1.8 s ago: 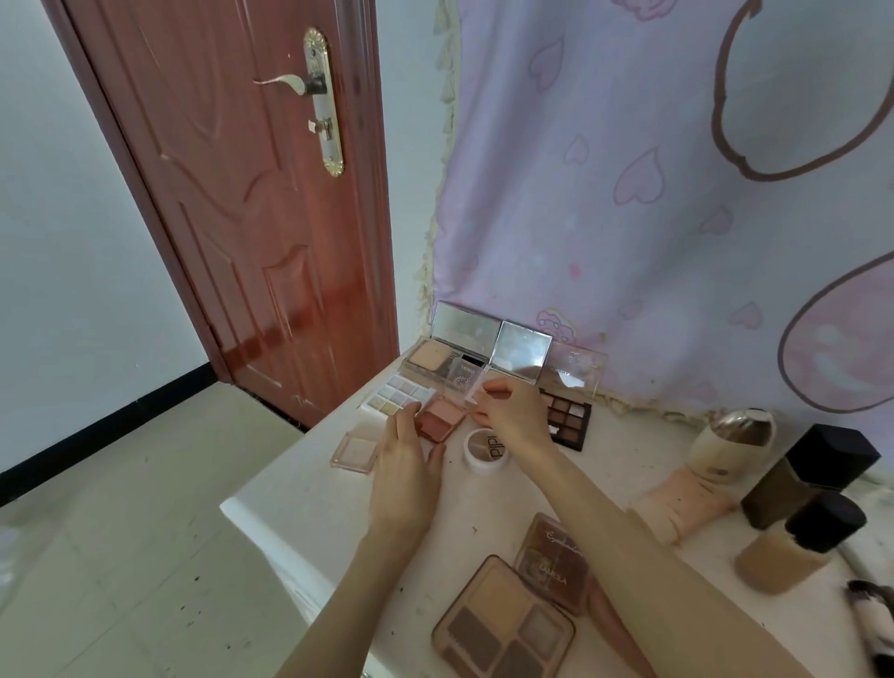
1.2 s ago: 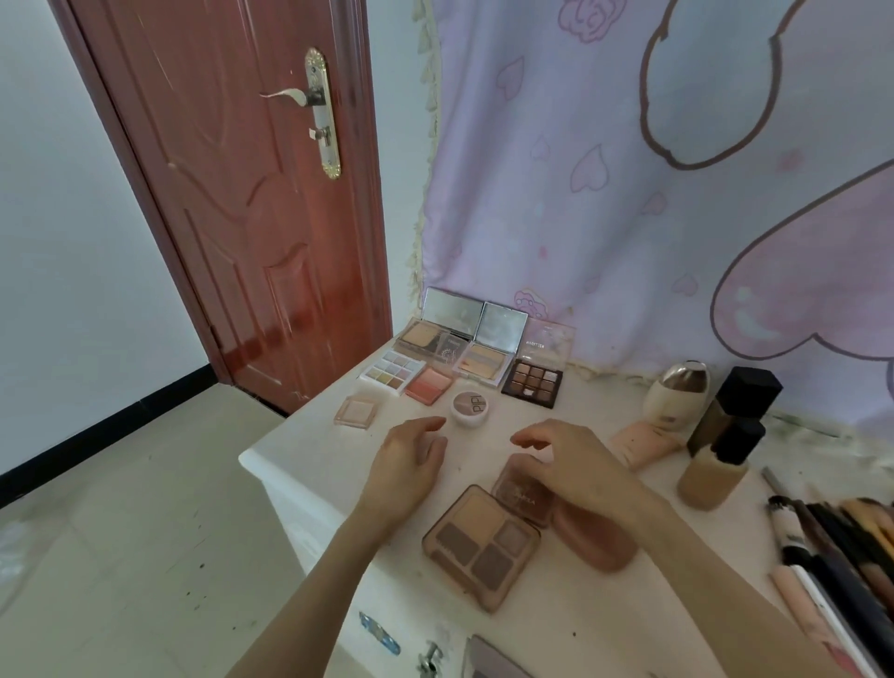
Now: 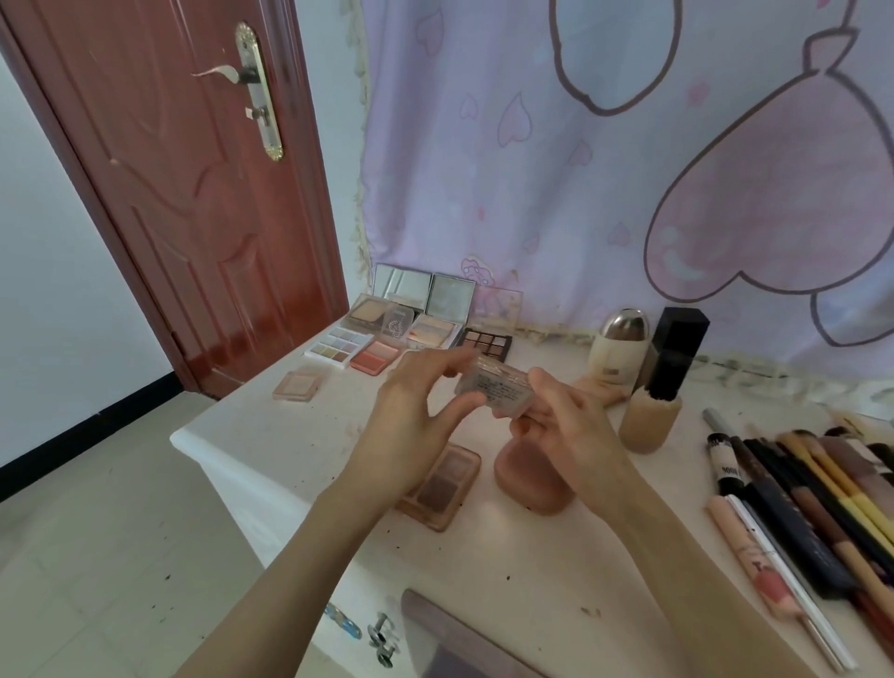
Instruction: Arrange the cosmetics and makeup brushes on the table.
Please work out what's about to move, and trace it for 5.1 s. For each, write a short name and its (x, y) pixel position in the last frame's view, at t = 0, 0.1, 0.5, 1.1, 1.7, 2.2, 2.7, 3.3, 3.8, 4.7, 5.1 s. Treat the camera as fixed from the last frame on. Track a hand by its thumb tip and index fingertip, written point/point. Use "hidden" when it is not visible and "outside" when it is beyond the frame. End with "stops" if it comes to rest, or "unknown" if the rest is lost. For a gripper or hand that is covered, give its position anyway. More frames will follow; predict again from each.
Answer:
small red and gold four-pan eyeshadow palette: (494, 386) (504, 378) (501, 387) (503, 389) (475, 412) (492, 421) (524, 384) (457, 351) (413, 371) stops
small round white concealer jar: (414, 372) (414, 372) (414, 372) (414, 372) hidden hidden (433, 376) (474, 404) stops
round clear jar lid with black lettering: (414, 368) (414, 368) (414, 368) (414, 368) hidden hidden (434, 374) (474, 399) stops
left hand: (479, 389)/(484, 350) (476, 384)/(481, 368) (501, 396)/(497, 384) (499, 393)/(511, 381) (469, 317)/(481, 347) (489, 308)/(506, 334) (439, 382)/(435, 367) (384, 398)/(399, 388) (371, 416)/(386, 392) stops
right hand: (523, 366)/(491, 385) (534, 359)/(499, 372) (535, 372)/(500, 377) (511, 390)/(493, 373) (486, 425)/(482, 367) (511, 377)/(502, 379) (549, 350)/(545, 350) (481, 329)/(482, 320) (446, 347)/(440, 347) (457, 348)/(449, 357) (436, 391)/(433, 393)

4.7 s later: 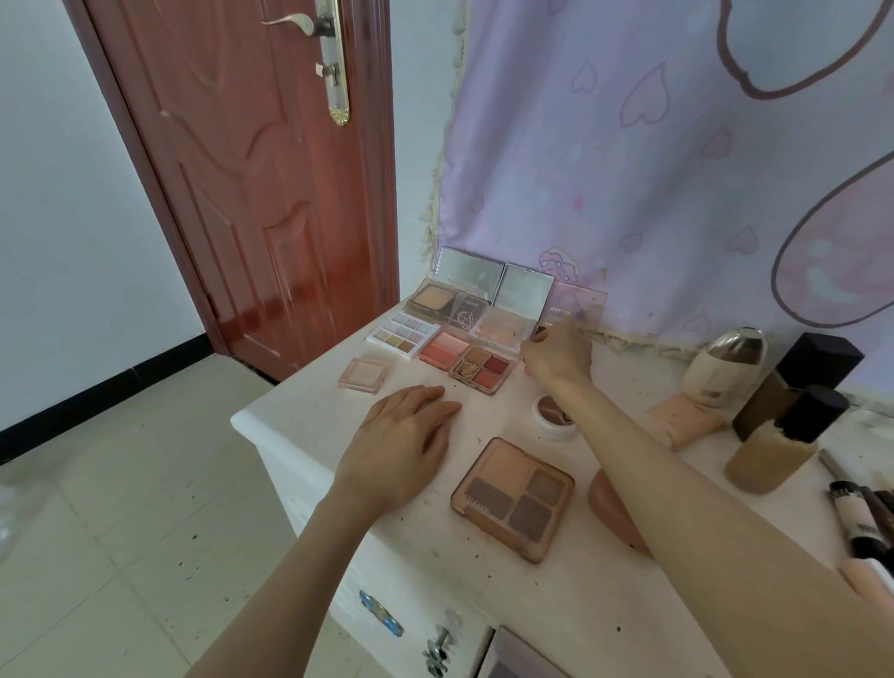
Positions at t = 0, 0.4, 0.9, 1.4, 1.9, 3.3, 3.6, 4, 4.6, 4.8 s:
large brown four-pan contour palette: (513, 498) (513, 498) (511, 494) (648, 403) (662, 411) (656, 402) (668, 408) (683, 418) (658, 415) (589, 418)
small round white concealer jar: (555, 417) (555, 417) (555, 417) (559, 415) (575, 464) (589, 483) stops
round clear jar lid with black lettering: (555, 411) (555, 411) (555, 411) (559, 410) (575, 459) (592, 478) stops
left hand: (446, 418)/(460, 394) (444, 423)/(457, 399) (458, 467)/(478, 462) (542, 425)/(556, 382) (563, 476)/(593, 449) (681, 449)/(613, 338) (657, 458)/(640, 338) (696, 477)/(676, 347) (589, 309)/(603, 287) (576, 282)/(592, 278)
right hand: (535, 350)/(524, 359) (528, 402)/(520, 402) (492, 537)/(501, 463) (622, 425)/(651, 359) (638, 424)/(654, 371) (668, 417)/(667, 419) (719, 390)/(628, 398) (707, 396)/(634, 388) (681, 399)/(608, 389) (616, 386)/(598, 369)

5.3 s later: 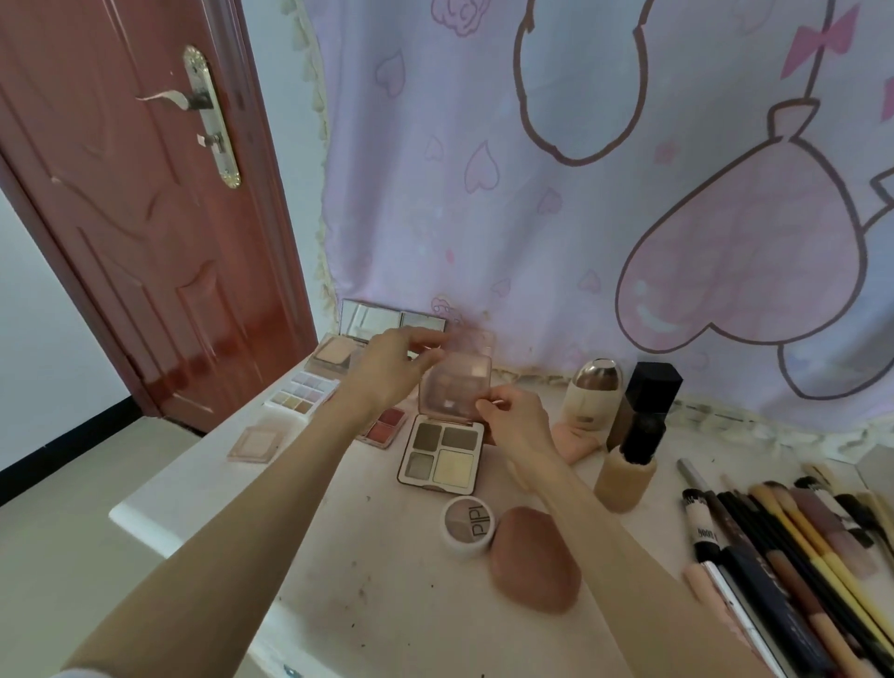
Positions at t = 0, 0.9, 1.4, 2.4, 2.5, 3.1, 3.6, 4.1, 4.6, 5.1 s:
rounded pink cushion compact: (534, 559) (534, 559) (534, 559) (568, 554) (562, 550) (533, 533) (537, 550) (553, 536) (523, 541) (540, 566)
left hand: (441, 349)/(447, 336) (400, 459)/(386, 447) (398, 453)/(384, 444) (407, 525)/(400, 471) (471, 555)/(445, 478) (558, 582)/(509, 461) (543, 584)/(520, 492) (516, 566)/(539, 498) (530, 536)/(540, 495) (543, 587)/(555, 516)
right hand: (478, 403)/(467, 404) (480, 399)/(473, 402) (486, 395)/(495, 387) (557, 528)/(543, 499) (575, 521)/(533, 496) (577, 534)/(544, 501) (585, 566)/(526, 526) (567, 535)/(524, 505) (518, 581)/(535, 476) (573, 586)/(526, 520)

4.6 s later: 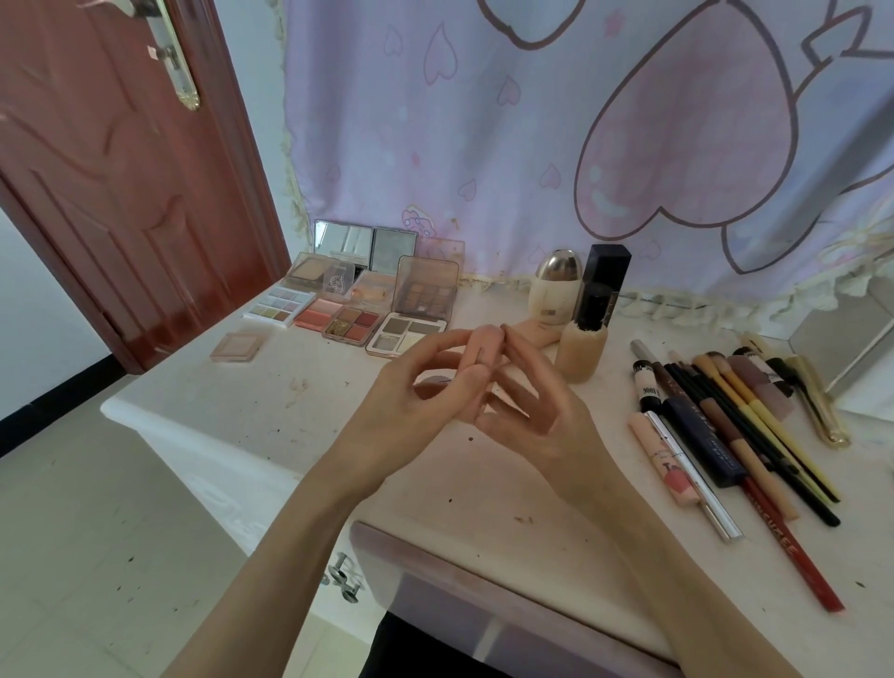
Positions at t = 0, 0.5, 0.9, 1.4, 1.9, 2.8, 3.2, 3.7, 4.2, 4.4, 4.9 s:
rounded pink cushion compact: (479, 370) (492, 381) (468, 380) (379, 358) (287, 378) (297, 370) (268, 368) (243, 346) (233, 342) (223, 338) (223, 338)
small clear square highlighter compact: (236, 347) (236, 347) (236, 347) (236, 347) (235, 350) (234, 355) (184, 372) (171, 371) (159, 379) (162, 386) (271, 369)
left hand: (485, 366)/(494, 334) (496, 406)/(507, 351) (461, 401)/(480, 348) (350, 365)/(391, 338) (259, 305)/(292, 303) (252, 354)/(252, 333) (201, 375)/(194, 352) (188, 377)/(156, 335) (182, 386)/(144, 339) (191, 392)/(147, 342) (287, 388)/(288, 360)
right hand: (476, 411)/(492, 330) (516, 385)/(483, 361) (480, 387)/(461, 359) (371, 367)/(364, 349) (279, 404)/(290, 338) (330, 321)/(326, 331) (299, 317)/(292, 331) (273, 314)/(273, 318) (275, 308)/(279, 318) (272, 344)/(255, 353) (288, 372)/(266, 358)

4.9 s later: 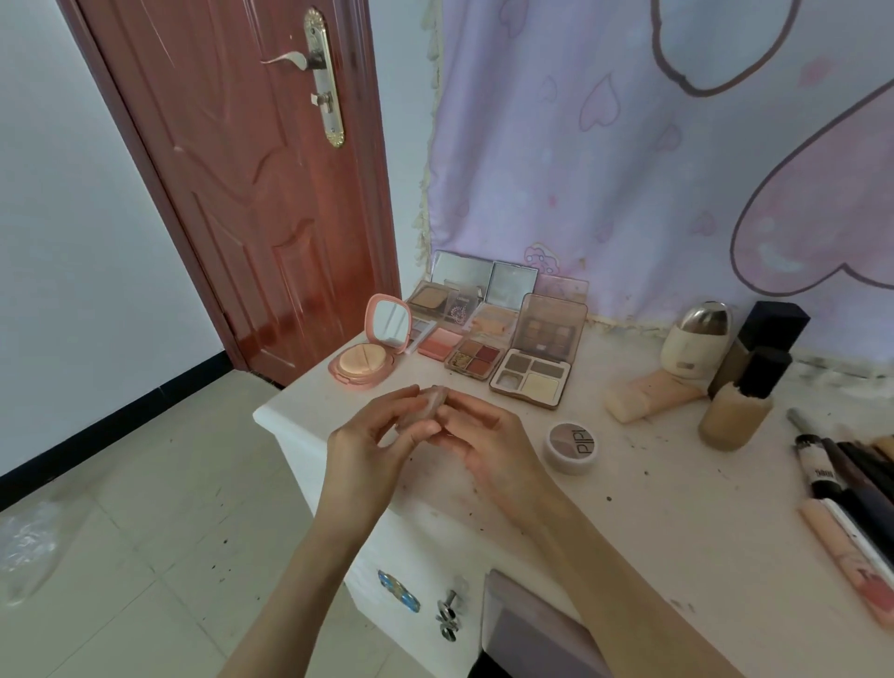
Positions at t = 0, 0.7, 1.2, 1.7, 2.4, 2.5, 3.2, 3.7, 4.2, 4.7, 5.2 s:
small clear square highlighter compact: (426, 405) (448, 392) (443, 394) (442, 397) (424, 423) (425, 430) (408, 384) stops
left hand: (438, 425)/(438, 397) (458, 421)/(454, 372) (457, 423)/(459, 360) (460, 426)/(450, 363) (395, 378)/(389, 362) (406, 378)/(407, 363) (415, 393)/(378, 365) (407, 391)/(375, 373) (508, 428)/(511, 396) (550, 453)/(556, 412) (555, 463)/(560, 397)
right hand: (436, 407)/(417, 392) (454, 392)/(432, 391) (456, 382)/(419, 389) (460, 392)/(425, 399) (451, 397)/(441, 385) (451, 393)/(436, 388) (446, 371)/(435, 371) (446, 371)/(436, 373) (557, 429)/(566, 405) (560, 459)/(571, 393) (571, 415)/(559, 414)

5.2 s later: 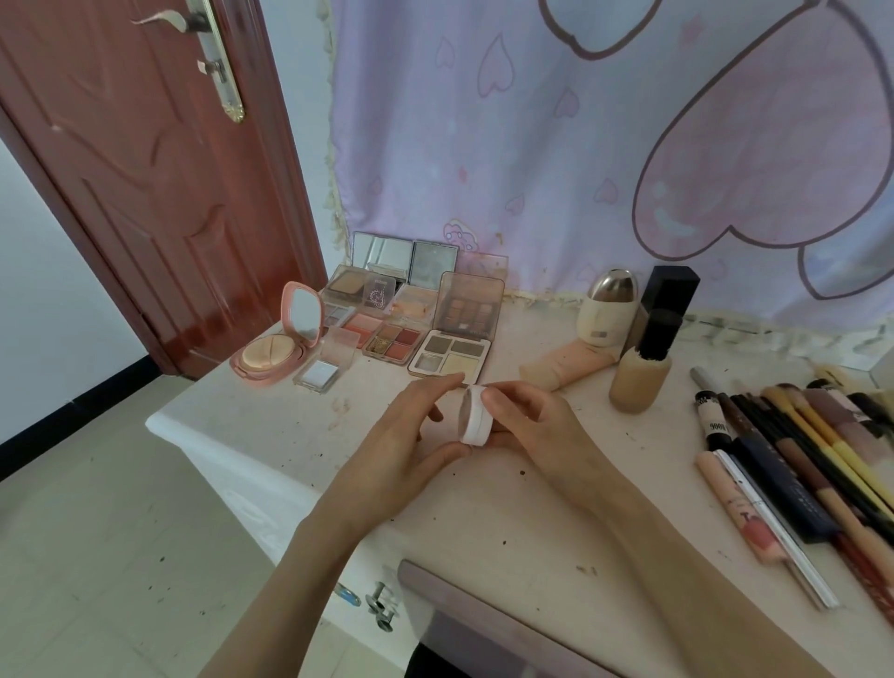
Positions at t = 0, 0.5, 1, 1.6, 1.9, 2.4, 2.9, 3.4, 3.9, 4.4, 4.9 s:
small round white concealer jar: (476, 415) (470, 419) (471, 417) (442, 408) (412, 398) (409, 397) (406, 397) (406, 397) (406, 397) (406, 397) hidden
round clear jar lid with black lettering: (467, 414) (459, 417) (453, 413) (352, 396) (363, 395) stops
beige foundation bottle with black cap: (643, 368) (643, 368) (643, 368) (643, 368) (643, 368) (643, 368) (643, 368) (644, 373) (646, 367) (618, 388) (576, 401)
peach cosmetic tube: (566, 366) (566, 366) (566, 366) (566, 366) (566, 366) (566, 366) (566, 366) (571, 369) (576, 371) (597, 366) (597, 366)
left hand: (467, 443)/(467, 375) (478, 437)/(468, 387) (471, 437)/(464, 377) (362, 403)/(329, 370) (373, 401)/(340, 367) (361, 395)/(332, 365) (341, 419)/(332, 378) (544, 407)/(547, 357) (568, 400)/(560, 358) (581, 302)/(591, 313) (564, 311)/(527, 374)
right hand: (478, 392)/(467, 393) (474, 402)/(445, 407) (471, 394)/(444, 406) (421, 428)/(440, 367) (402, 415)/(414, 361) (417, 410)/(418, 357) (453, 415)/(452, 391) (623, 386)/(665, 356) (614, 378)/(648, 356) (609, 371)/(581, 389) (547, 425)/(565, 397)

